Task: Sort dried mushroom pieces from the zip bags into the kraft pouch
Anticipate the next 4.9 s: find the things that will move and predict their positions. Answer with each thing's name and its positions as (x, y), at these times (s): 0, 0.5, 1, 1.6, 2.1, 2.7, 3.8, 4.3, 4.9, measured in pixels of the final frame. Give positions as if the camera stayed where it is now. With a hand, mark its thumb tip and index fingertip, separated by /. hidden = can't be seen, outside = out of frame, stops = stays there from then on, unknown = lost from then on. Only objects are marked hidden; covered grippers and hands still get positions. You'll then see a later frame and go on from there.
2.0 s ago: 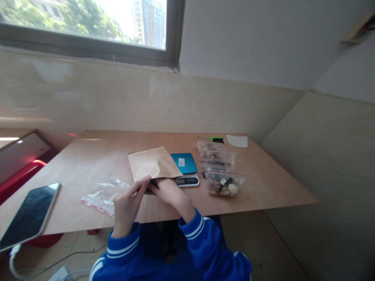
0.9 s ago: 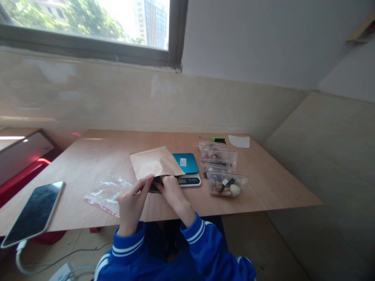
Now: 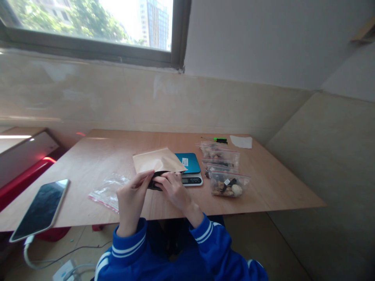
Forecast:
kraft paper pouch: (158, 163) (159, 160) (155, 158) (151, 159) (152, 160) (153, 160) (153, 164) stops
handful of dried mushroom slices: hidden (160, 170) (195, 153) (186, 157) (187, 160) (184, 159) (187, 160) stops
left hand: (151, 177)/(153, 173) (151, 166)/(154, 164) (141, 163)/(141, 160) (136, 170)/(134, 167) (137, 172)/(136, 168) (137, 172)/(136, 168) (149, 181)/(150, 176) (146, 180)/(146, 175) (144, 178)/(145, 174)
right hand: (156, 185)/(153, 179) (163, 173)/(159, 169) (195, 151)/(194, 149) (186, 154)/(184, 154) (193, 154)/(187, 153) (189, 163)/(181, 163) unknown

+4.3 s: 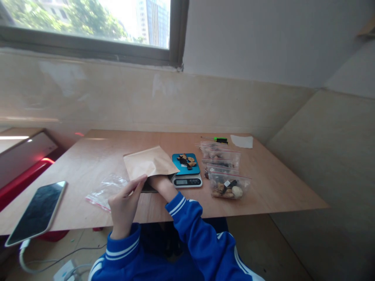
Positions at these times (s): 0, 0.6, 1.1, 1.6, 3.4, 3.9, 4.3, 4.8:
handful of dried mushroom slices: hidden (150, 180) (157, 181) (180, 161) (181, 169) stops
left hand: (144, 182)/(144, 176) (142, 180)/(142, 175) (139, 178)/(138, 174) (135, 177)/(132, 174) (141, 178)/(139, 174) (147, 184)/(150, 180) (144, 181)/(145, 177) (138, 179)/(138, 175)
right hand: (136, 167)/(134, 160) (144, 184)/(146, 181) (147, 182)/(147, 178) (176, 160)/(177, 160) (160, 184)/(148, 186) unknown

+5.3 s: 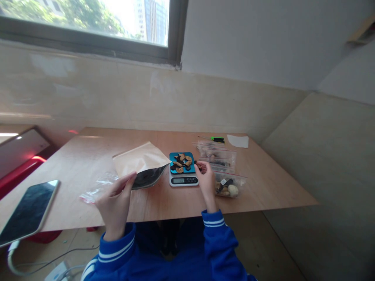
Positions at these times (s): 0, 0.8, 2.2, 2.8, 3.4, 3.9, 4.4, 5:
kraft paper pouch: (141, 163) (142, 162) (139, 163) (142, 165) (139, 163) (138, 162) (134, 156) (132, 157)
clear zip bag with red seal: (98, 190) (98, 190) (98, 190) (98, 190) (98, 190) (98, 190) (98, 190) (105, 194)
left hand: (134, 178)/(133, 174) (137, 177)/(135, 173) (139, 180)/(139, 176) (146, 184)/(147, 180) (135, 179)/(134, 176) (133, 179)/(132, 176) (129, 174)/(131, 172) (118, 190)/(120, 187)
right hand: (196, 165)/(197, 163) (160, 182)/(149, 178) (122, 167)/(121, 161) unknown

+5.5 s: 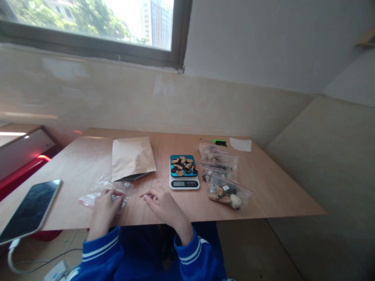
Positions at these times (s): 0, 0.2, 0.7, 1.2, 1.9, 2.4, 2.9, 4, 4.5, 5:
clear zip bag with red seal: (105, 194) (107, 194) (126, 193) (161, 180) (161, 177) (168, 171) (180, 175) (158, 194) (154, 197) (161, 193)
left hand: (122, 195)/(121, 196) (126, 197)/(122, 197) (132, 190)/(127, 192) (152, 185)/(153, 179) (150, 190)/(151, 176) (162, 195)/(160, 175) (171, 195)/(172, 175) (144, 191)/(143, 200) (142, 194)/(145, 183) (150, 190)/(151, 182)
right hand: (145, 197)/(139, 198) (135, 207)/(128, 209) (142, 195)/(139, 193) (171, 180)/(168, 183) (149, 193)/(151, 184) (166, 187)/(165, 182) (178, 186)/(174, 186) (181, 175)/(185, 163) (186, 169)/(184, 165) (185, 162)/(184, 157)

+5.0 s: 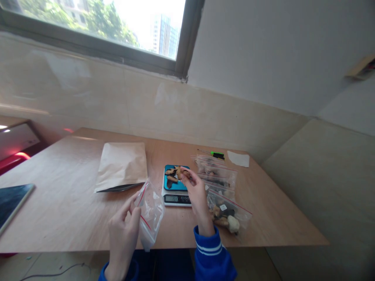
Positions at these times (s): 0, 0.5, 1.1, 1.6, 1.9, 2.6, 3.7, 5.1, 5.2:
clear zip bag with red seal: (149, 215) (151, 216) (147, 212) (146, 210) (147, 210) (143, 212) (136, 213) (138, 209) (136, 208)
bunch of dried mushroom pieces: (185, 175) (157, 204) (144, 201) (144, 200) (144, 200) hidden hidden hidden hidden
dried mushroom slices: (172, 175) (172, 175) (173, 174) (179, 171) (180, 170) (143, 199) (138, 199) (138, 205) (137, 204)
left hand: (138, 205)/(140, 194) (143, 202)/(145, 196) (137, 202)/(140, 206) (138, 201)/(139, 207) (138, 201)/(140, 207) (133, 201)/(136, 198) (125, 196)/(132, 198) stops
right hand: (181, 174)/(180, 169) (153, 207)/(150, 192) (168, 179)/(171, 168) (177, 174)/(175, 170) (175, 172)/(173, 166) (176, 177)/(178, 167) (184, 178)/(179, 173) (173, 182)/(170, 172) (180, 184)/(176, 173)

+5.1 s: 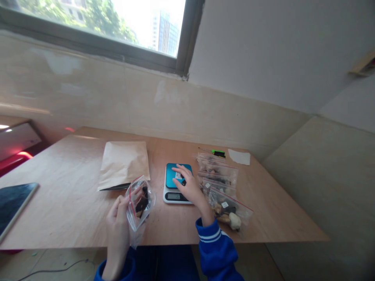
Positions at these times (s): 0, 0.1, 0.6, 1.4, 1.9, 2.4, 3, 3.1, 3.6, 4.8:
clear zip bag with red seal: (141, 207) (139, 206) (139, 206) (140, 206) (143, 209) (141, 207) (140, 206) (141, 207) (125, 206) (144, 212)
dried mushroom slices: (141, 203) (140, 202) (140, 203) (141, 203) (144, 203) (142, 204) (141, 203) (143, 203) (126, 202) (146, 210)
thin dried mushroom slice: (176, 170) (176, 170) (176, 170) (176, 170) (176, 170) (176, 170) (176, 166) (174, 170) (152, 221) hidden
left hand: (130, 196)/(136, 196) (128, 196)/(133, 196) (128, 196)/(135, 199) (132, 196)/(135, 196) (134, 194)/(140, 192) (131, 197)/(133, 205) (130, 195)/(132, 203) (131, 195)/(133, 202) (115, 196)/(121, 197) (141, 194)/(146, 197)
right hand: (174, 180)/(171, 170) (181, 182)/(178, 172) (182, 176)/(178, 170) (189, 169)/(186, 168) (180, 169)/(179, 167) (153, 188)/(148, 182) (178, 168)/(176, 166) (177, 167)/(174, 164) (157, 211)/(150, 208) (164, 208)/(160, 199)

